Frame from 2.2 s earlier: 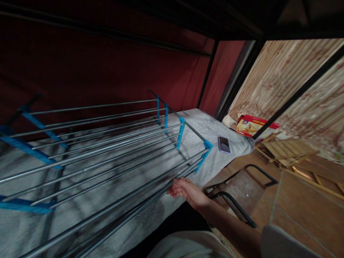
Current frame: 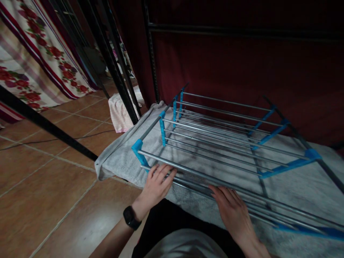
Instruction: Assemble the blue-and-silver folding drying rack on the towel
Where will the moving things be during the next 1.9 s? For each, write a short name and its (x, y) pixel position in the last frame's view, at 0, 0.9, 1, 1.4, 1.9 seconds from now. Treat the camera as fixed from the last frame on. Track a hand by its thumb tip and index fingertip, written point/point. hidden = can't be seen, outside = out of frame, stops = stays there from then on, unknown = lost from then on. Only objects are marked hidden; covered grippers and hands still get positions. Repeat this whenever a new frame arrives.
left hand: (169, 179)/(175, 173) (133, 148)/(143, 160) (133, 148)/(143, 159) (128, 149)/(143, 155) (128, 148)/(142, 157)
right hand: (215, 198)/(208, 187) (218, 195)/(210, 186) (217, 195)/(210, 186) (204, 194)/(194, 180) (169, 177)/(162, 168)

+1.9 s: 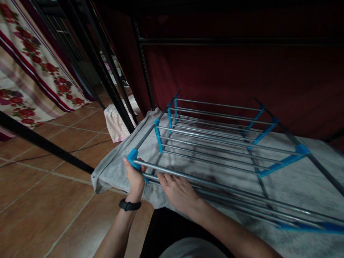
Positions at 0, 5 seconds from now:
blue-and-silver drying rack: (214, 156) (203, 153)
left hand: (124, 159)/(138, 166) (146, 176)/(146, 171)
right hand: (166, 184)/(159, 175) (149, 177)/(148, 171)

